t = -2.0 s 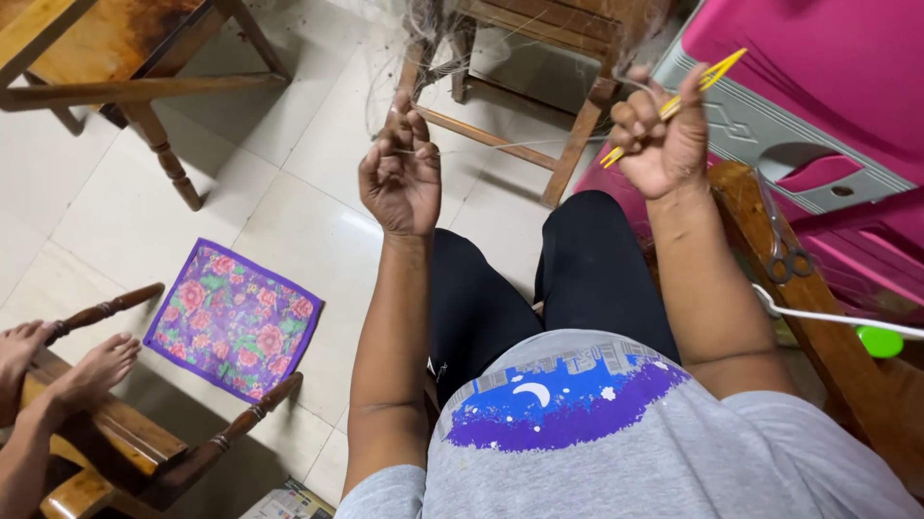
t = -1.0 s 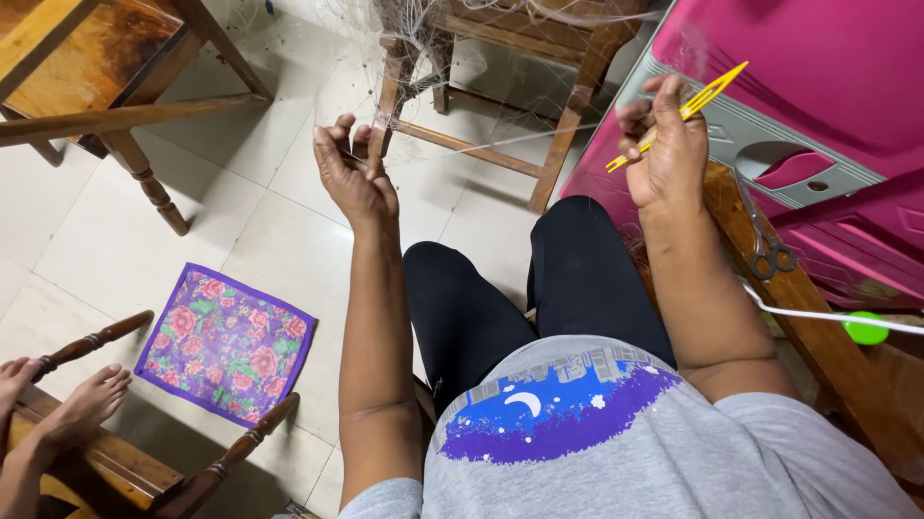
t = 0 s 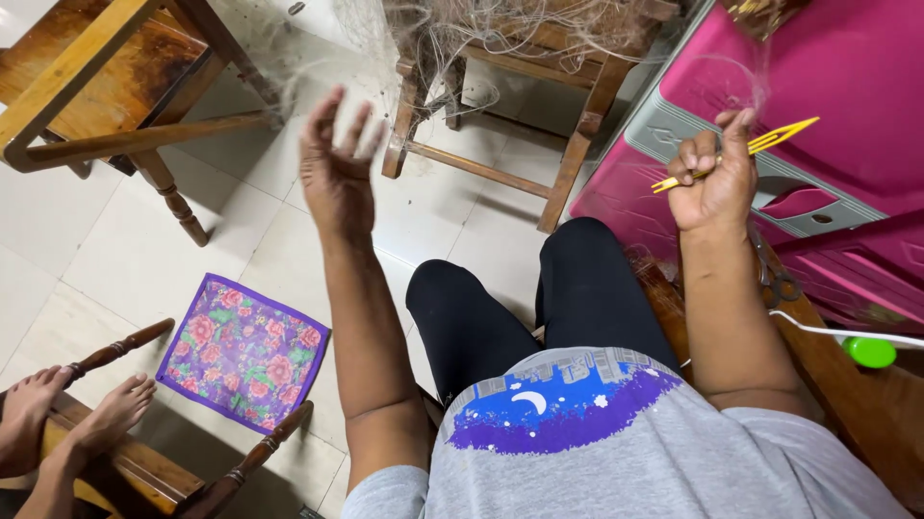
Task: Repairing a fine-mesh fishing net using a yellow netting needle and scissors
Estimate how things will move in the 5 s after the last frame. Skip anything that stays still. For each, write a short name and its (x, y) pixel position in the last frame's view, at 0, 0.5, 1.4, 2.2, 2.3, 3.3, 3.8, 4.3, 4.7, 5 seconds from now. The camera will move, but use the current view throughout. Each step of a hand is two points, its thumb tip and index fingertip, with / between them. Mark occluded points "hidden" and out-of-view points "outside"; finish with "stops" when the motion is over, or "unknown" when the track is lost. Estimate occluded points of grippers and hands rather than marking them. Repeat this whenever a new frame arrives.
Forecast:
yellow netting needle: (733, 156) (732, 156) (708, 159) (704, 163) (700, 165) (647, 194) (638, 207) (648, 208) (631, 213) (620, 224)
fine-mesh fishing net: (505, 36) (515, 33) (491, 60) (488, 58) (490, 55) (484, 65) (478, 64) (478, 67) (483, 66) (488, 68)
left hand: (308, 133)/(326, 104) (291, 160)/(296, 141) (282, 175)/(290, 167) (300, 196)/(279, 177) (321, 195)/(278, 173) (268, 187)/(432, 111) (399, 163)/(397, 146) (367, 149)/(414, 137) (436, 179)/(409, 172) (377, 169)/(396, 121)
right hand: (752, 111)/(718, 117) (751, 112)/(721, 122) (723, 116)/(698, 130) (721, 119)/(696, 136) (715, 122)/(687, 136) (654, 152)/(632, 173) (642, 166)/(621, 188) (656, 164)/(635, 187) (639, 170)/(611, 192) (627, 180)/(600, 202)

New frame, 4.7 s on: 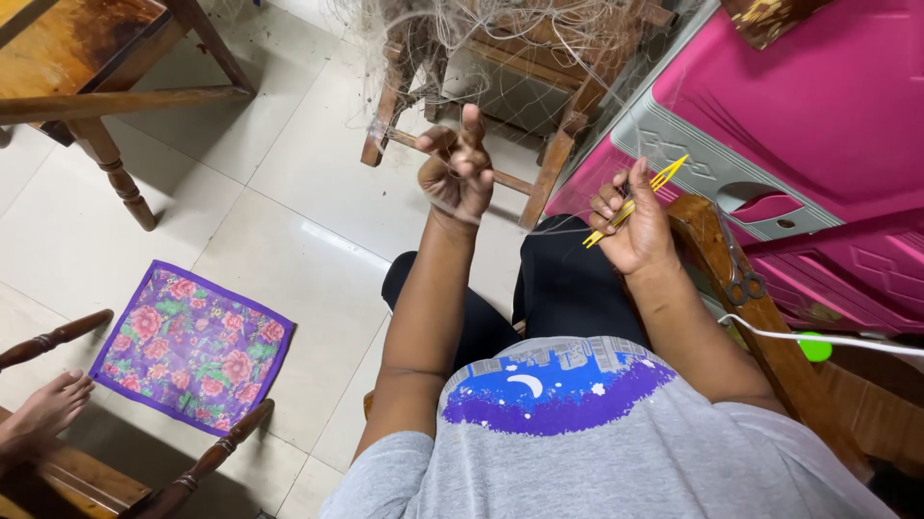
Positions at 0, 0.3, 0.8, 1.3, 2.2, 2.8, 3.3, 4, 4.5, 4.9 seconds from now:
yellow netting needle: (635, 202) (625, 211) (620, 209) (620, 198) outside (627, 4) (637, 4) (653, 2) (703, 23) (664, 43)
fine-mesh fishing net: (505, 40) (516, 41) (479, 30) (465, 5) (452, 9) (447, 14) (443, 5) (437, 6) (454, 9) (464, 17)
left hand: (449, 155)/(423, 144) (401, 134)/(422, 86) (392, 90)/outside (380, 48)/outside (372, 58)/outside (363, 62)/outside (340, 62)/outside (345, 53)/outside (373, 58)/outside (372, 92)/(513, 1)
right hand: (646, 159)/(617, 180) (634, 168)/(606, 189) (625, 167)/(598, 188) (621, 160)/(601, 173) outside (642, 10)/(622, 11) unknown

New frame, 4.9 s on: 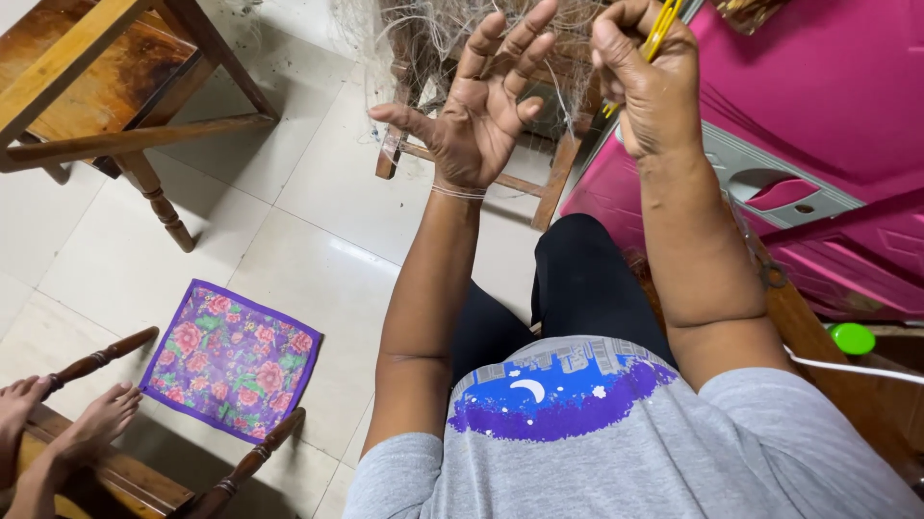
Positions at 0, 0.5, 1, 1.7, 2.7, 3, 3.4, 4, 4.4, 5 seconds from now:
yellow netting needle: (651, 43) (618, 75) (615, 196) (709, 387) (771, 278) (769, 249) (789, 199) (830, 274) (732, 99) (666, 94)
black-handled scissors: (761, 255) (761, 255) (761, 255) (761, 255) (734, 240) (726, 217) (731, 166) (793, 262) (642, 99) (583, 87)
fine-mesh fishing net: (455, 36) (484, 59) (501, 76) (504, 86) (475, 51) (465, 22) (480, 21) (488, 32) (474, 24) (472, 21)
left hand: (374, 112)/(500, 17) (366, 136)/(489, 32) (361, 125)/(477, 31) (353, 136)/(453, 39) (342, 132)/(448, 35) (337, 137)/(438, 42) (329, 144)/(451, 43) (334, 139)/(446, 36) (374, 155)/(468, 44) (381, 160)/(474, 48)
right hand: (595, 23)/(605, 29) (567, 62)/(559, 40) (587, 203)/(574, 187) (734, 402)/(728, 407) (777, 289)/(785, 282) (777, 254)/(781, 240) (754, 197)/(767, 181) (789, 293)/(788, 279) (684, 125)/(728, 99) (632, 116)/(671, 100)

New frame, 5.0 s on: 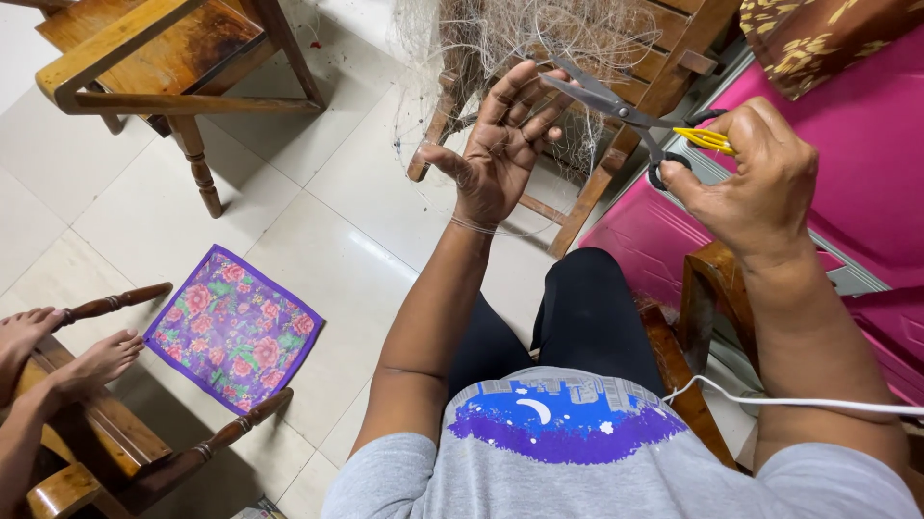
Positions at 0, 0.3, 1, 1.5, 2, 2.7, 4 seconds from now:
black-handled scissors: (632, 115) (634, 112) (631, 113) (622, 118) (612, 118) stops
fine-mesh fishing net: (534, 40) (535, 36) (520, 30) (509, 25) (518, 20) stops
left hand: (424, 156)/(531, 66) (426, 156)/(532, 68) (416, 153)/(532, 66) (424, 151)/(511, 59) (420, 150)/(514, 66) stops

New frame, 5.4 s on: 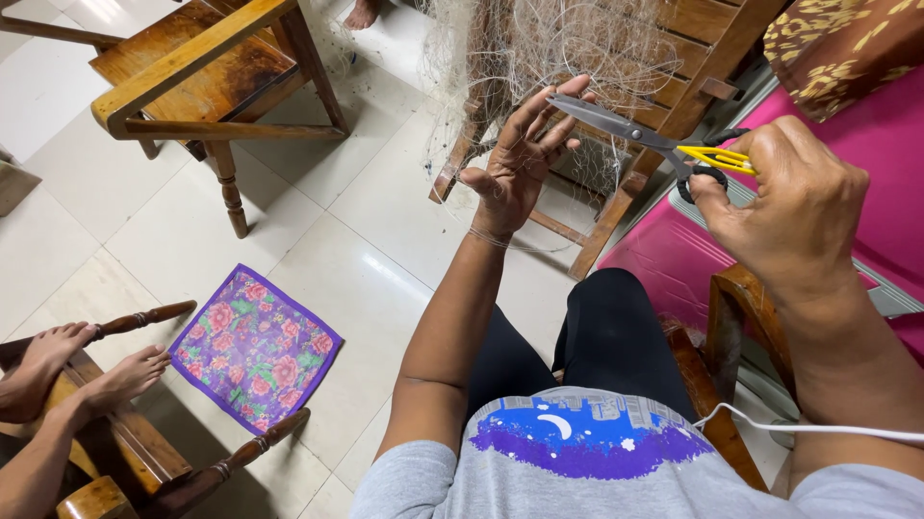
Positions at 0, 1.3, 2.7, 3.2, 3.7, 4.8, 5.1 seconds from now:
yellow netting needle: (722, 160) (825, 200) (836, 342) (799, 228) (821, 139) (564, 87) (576, 72)
black-handled scissors: (644, 137) (737, 164) (796, 325) (790, 311) stops
fine-mesh fishing net: (556, 55) (551, 57) (574, 57) (566, 63) (571, 65) (525, 72) (526, 62)
left hand: (462, 180)/(552, 93) (423, 163)/(527, 84) (508, 139)/(537, 117) (529, 156)/(536, 118) (544, 146)/(555, 121) (575, 147)/(576, 147) (574, 144)/(575, 144)
right hand: (710, 174)/(746, 166) (771, 213)/(795, 202) (792, 356)/(818, 364) (800, 251)/(782, 236) (746, 154)/(739, 150) (576, 95)/(553, 77) (576, 83)/(558, 71)

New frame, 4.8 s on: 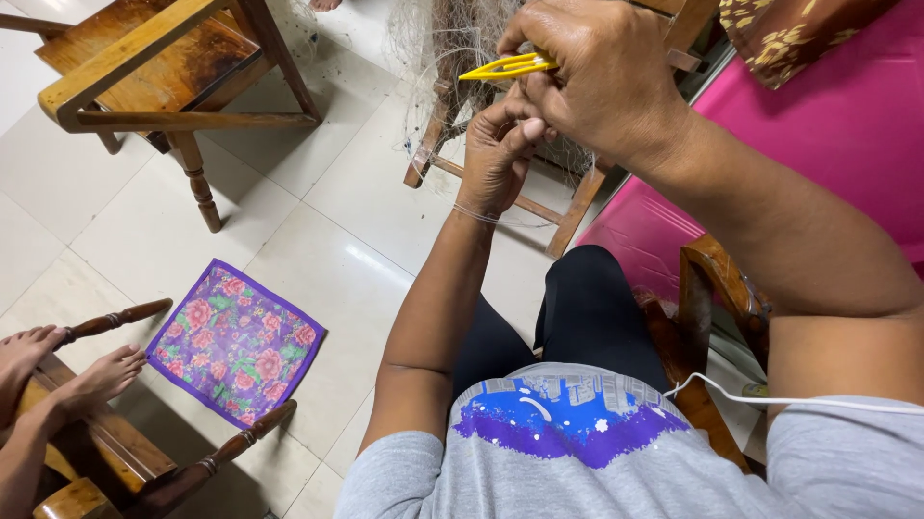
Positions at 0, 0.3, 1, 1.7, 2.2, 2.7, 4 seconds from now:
yellow netting needle: (523, 65) (535, 49) (510, 65) (538, 54) (672, 16) (678, 76) (583, 105)
fine-mesh fishing net: (484, 50) (485, 40) (467, 47) (478, 45) (502, 53) (506, 51) (505, 41)
left hand: (539, 127)/(541, 127) (539, 124)/(540, 124) (558, 144)/(551, 130) (526, 131)/(527, 133) (509, 119)/(511, 122) (508, 109)/(503, 124) (528, 112)/(522, 117)
right hand: (536, 73)/(511, 54) (536, 60)/(516, 48) (517, 3)/outside (529, 14)/(524, 7) (597, 39)/(602, 58) outside/(717, 7) (587, 103)/(550, 99)

